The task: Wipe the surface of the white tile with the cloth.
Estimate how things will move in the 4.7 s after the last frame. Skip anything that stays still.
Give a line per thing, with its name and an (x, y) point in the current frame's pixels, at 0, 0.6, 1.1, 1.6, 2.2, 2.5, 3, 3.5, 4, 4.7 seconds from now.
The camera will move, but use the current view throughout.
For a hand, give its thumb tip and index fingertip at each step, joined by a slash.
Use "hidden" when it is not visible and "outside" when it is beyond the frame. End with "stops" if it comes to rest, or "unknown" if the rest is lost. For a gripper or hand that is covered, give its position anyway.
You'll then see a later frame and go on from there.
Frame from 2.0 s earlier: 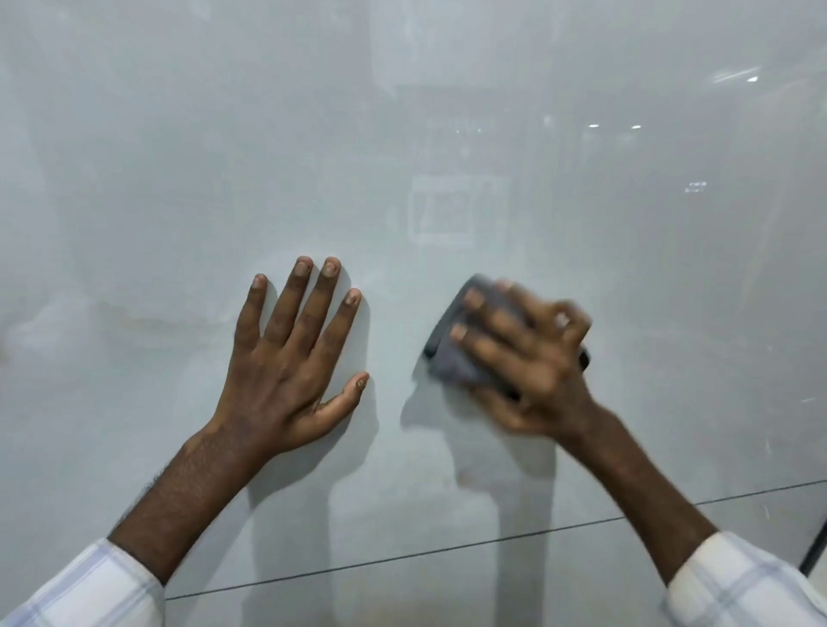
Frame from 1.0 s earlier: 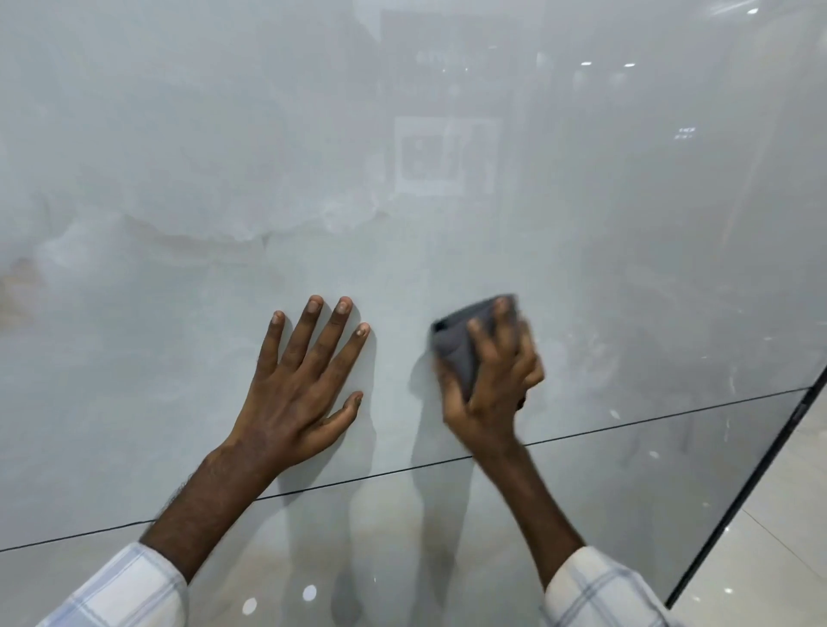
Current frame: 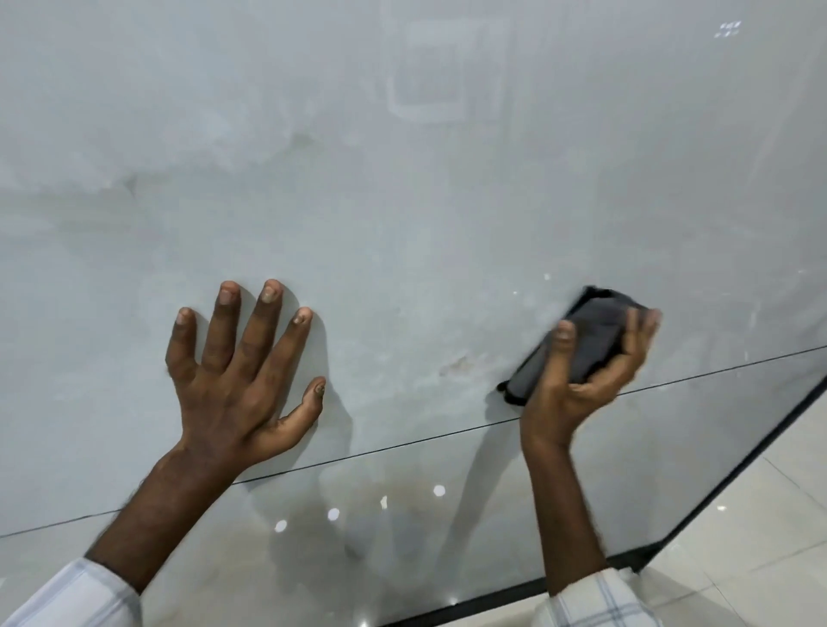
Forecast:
folded grey cloth: (579, 344) (421, 389) (419, 418) (433, 407) (402, 220) (379, 230) (369, 87) (346, 9) (336, 0) (374, 165)
left hand: (312, 364)/(292, 296) (309, 364)/(292, 303) (311, 372)/(302, 312) (314, 377)/(312, 323) (231, 368)/(210, 302) (245, 368)/(230, 305) (243, 373)/(227, 305) (237, 368)/(225, 295) (234, 319)/(193, 243) (218, 367)/(188, 294)
right hand: (560, 324)/(612, 309) (398, 404)/(405, 362) (407, 397)/(473, 386) (413, 382)/(485, 371) (356, 233)/(404, 169) (343, 276)/(363, 188) (335, 120)/(362, 35) (340, 96)/outside (302, 62)/outside (330, 253)/(359, 173)

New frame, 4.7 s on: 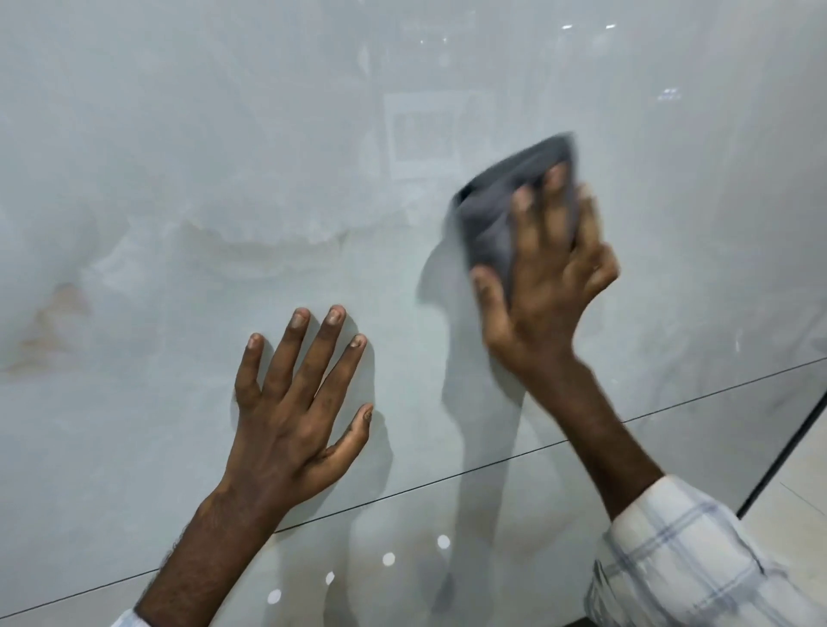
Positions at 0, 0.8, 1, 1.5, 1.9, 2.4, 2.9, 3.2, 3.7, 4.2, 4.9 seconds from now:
folded grey cloth: (514, 217) (447, 421) (511, 426) (506, 407) (500, 355) (545, 245) (516, 195) (502, 147) outside outside outside
left hand: (356, 391)/(343, 326) (344, 424)/(342, 363) (335, 440)/(339, 381) (338, 446)/(343, 387) (334, 410)/(319, 333) (343, 390)/(335, 325) (315, 282)/(286, 202) (329, 289)/(306, 210) (293, 136)/(235, 1) (301, 162)/(246, 17) outside
right hand: (468, 287)/(500, 224) (441, 440)/(466, 393) (479, 434)/(535, 410) (486, 410)/(545, 399) (473, 356)/(537, 327) (489, 265)/(562, 215) (469, 226)/(534, 156) (491, 182)/(539, 90) (518, 27)/outside (453, 4)/outside outside

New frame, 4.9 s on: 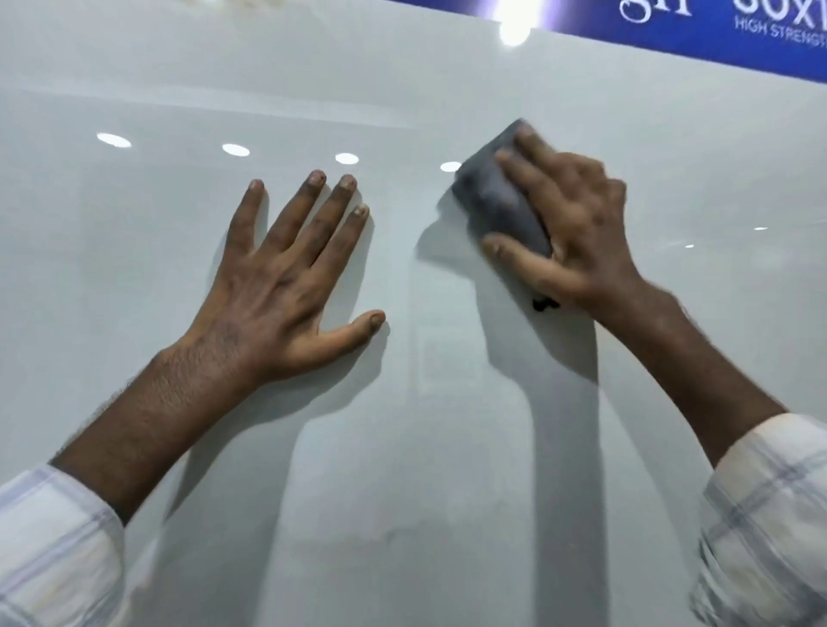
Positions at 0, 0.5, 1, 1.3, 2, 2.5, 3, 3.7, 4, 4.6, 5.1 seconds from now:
folded grey cloth: (504, 200) (510, 104) (420, 70) (392, 70) (332, 102) (358, 137) (375, 178) (336, 311) (444, 259) (378, 491) (368, 560)
left hand: (373, 303)/(345, 199) (371, 221)/(350, 124) (370, 216)/(352, 122) (369, 216)/(349, 125) (299, 289)/(290, 203) (303, 288)/(292, 202) (272, 361)/(266, 269) (246, 496)/(238, 399) (269, 521)/(252, 421) (283, 596)/(267, 482) (275, 614)/(266, 503)
right hand: (495, 224)/(512, 147) (475, 147)/(498, 63) (419, 105)/(408, 11) (400, 103)/(392, 4) (334, 156)/(318, 55) (364, 171)/(354, 78) (372, 216)/(379, 131) (338, 366)/(339, 282) (419, 287)/(458, 210) (376, 536)/(349, 461) (378, 586)/(356, 506)

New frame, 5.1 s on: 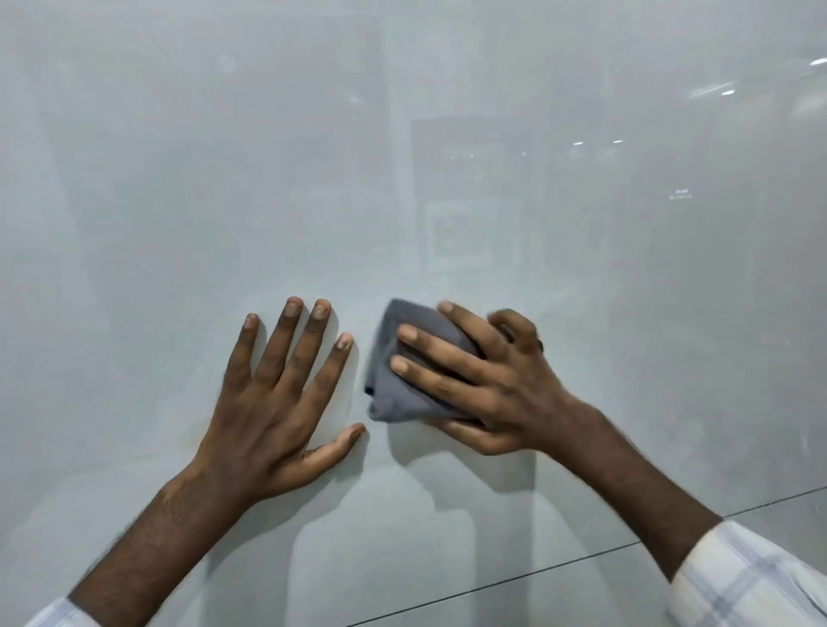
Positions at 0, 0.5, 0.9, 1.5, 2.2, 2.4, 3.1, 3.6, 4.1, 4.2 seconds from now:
folded grey cloth: (432, 362) (441, 404) (420, 404) (405, 480) (472, 397) (402, 488) (429, 492) (423, 529) (395, 581) (427, 566)
left hand: (355, 407)/(334, 323) (330, 448)/(310, 369) (335, 481)/(314, 405) (330, 495)/(312, 424) (322, 517)/(310, 445) (318, 528)/(308, 458) (297, 549)/(298, 480) (286, 560)/(284, 491) stops
right hand: (440, 382)/(417, 320) (445, 431)/(419, 377) (408, 445)/(402, 381) (412, 496)/(382, 453) (446, 430)/(469, 371) (405, 519)/(388, 472) (427, 524)/(411, 470) (414, 546)/(439, 494) (356, 602)/(403, 547) (407, 579)/(457, 528)

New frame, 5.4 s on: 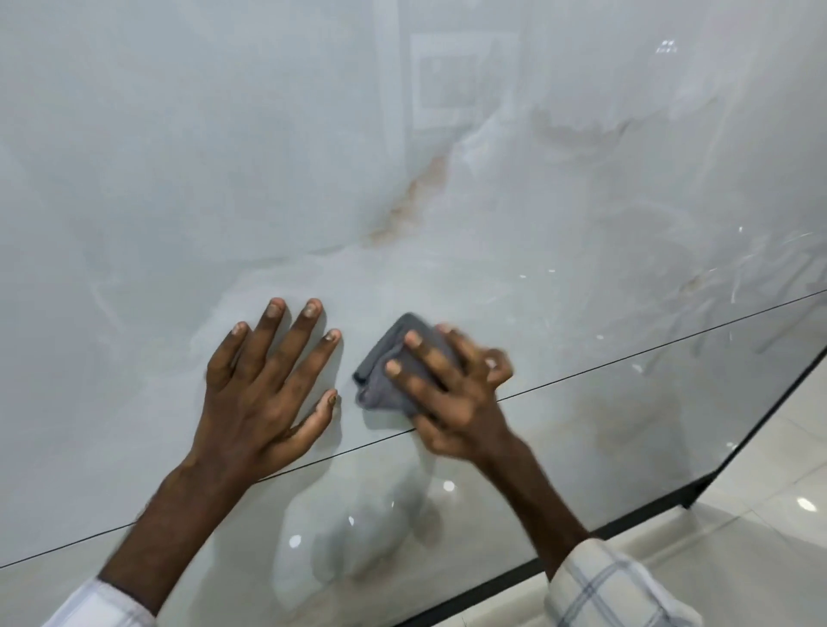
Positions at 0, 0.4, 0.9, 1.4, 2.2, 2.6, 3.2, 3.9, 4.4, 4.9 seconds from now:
folded grey cloth: (407, 367) (456, 269) (467, 214) (445, 230) (553, 257) (486, 322) (491, 358) (489, 374) (552, 346) (576, 199)
left hand: (324, 375)/(321, 315) (326, 370)/(321, 315) (328, 369)/(326, 317) (329, 368)/(325, 317) (327, 366)/(326, 317) (327, 366)/(325, 316) (329, 368)/(326, 319) (330, 370)/(325, 320) (330, 369)/(328, 321) (320, 290)/(305, 223)
right hand: (422, 377)/(413, 328) (420, 304)/(464, 232) (418, 263)/(478, 167) (400, 256)/(439, 184) (527, 274)/(577, 231) (482, 341)/(510, 294) (481, 367)/(532, 332) (464, 401)/(495, 356) (516, 353)/(574, 328) (536, 208)/(612, 155)

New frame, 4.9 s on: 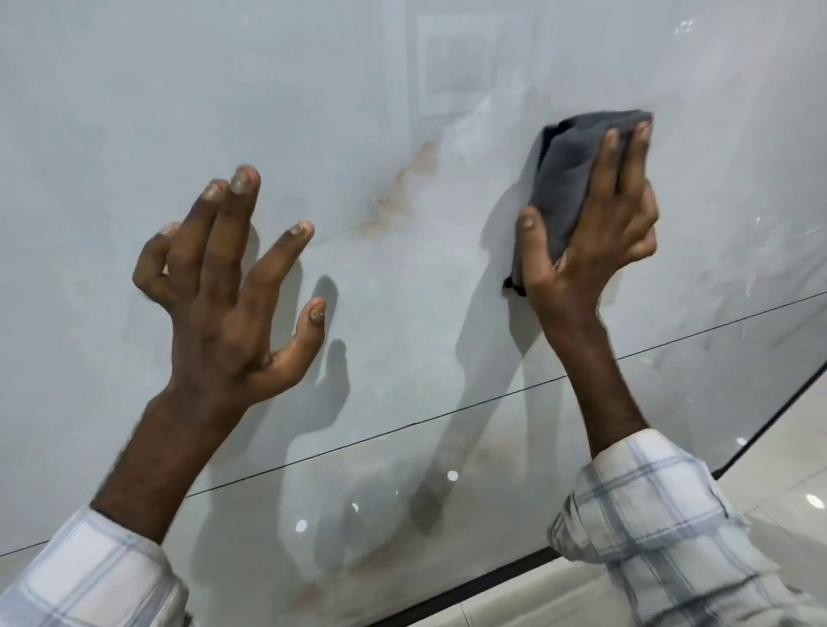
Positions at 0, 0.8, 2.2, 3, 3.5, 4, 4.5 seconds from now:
folded grey cloth: (579, 187) (446, 150) outside hidden hidden hidden hidden
left hand: (304, 283)/(286, 212) (278, 139)/outside outside unknown
right hand: (535, 197)/(618, 139) (417, 202)/(454, 92) outside unknown

